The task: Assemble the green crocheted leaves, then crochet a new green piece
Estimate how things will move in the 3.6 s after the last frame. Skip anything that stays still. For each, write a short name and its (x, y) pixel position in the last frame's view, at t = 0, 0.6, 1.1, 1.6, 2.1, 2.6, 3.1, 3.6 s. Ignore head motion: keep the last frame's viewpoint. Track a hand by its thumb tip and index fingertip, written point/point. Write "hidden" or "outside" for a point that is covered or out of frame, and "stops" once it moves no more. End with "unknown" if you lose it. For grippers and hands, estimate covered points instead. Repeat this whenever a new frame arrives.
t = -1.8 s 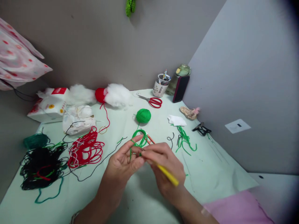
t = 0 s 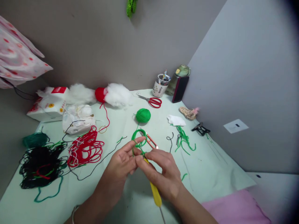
yellow-handled crochet hook: (154, 186) (173, 171) (167, 145) (168, 168) (178, 148) (171, 142) (177, 144) (179, 147)
right hand: (146, 164)/(135, 159) (151, 158)/(143, 155) (158, 147)/(152, 150) (151, 157)/(143, 152) (161, 149)/(154, 150) (162, 142)/(155, 146) (164, 146)/(156, 151) (164, 149)/(155, 153)

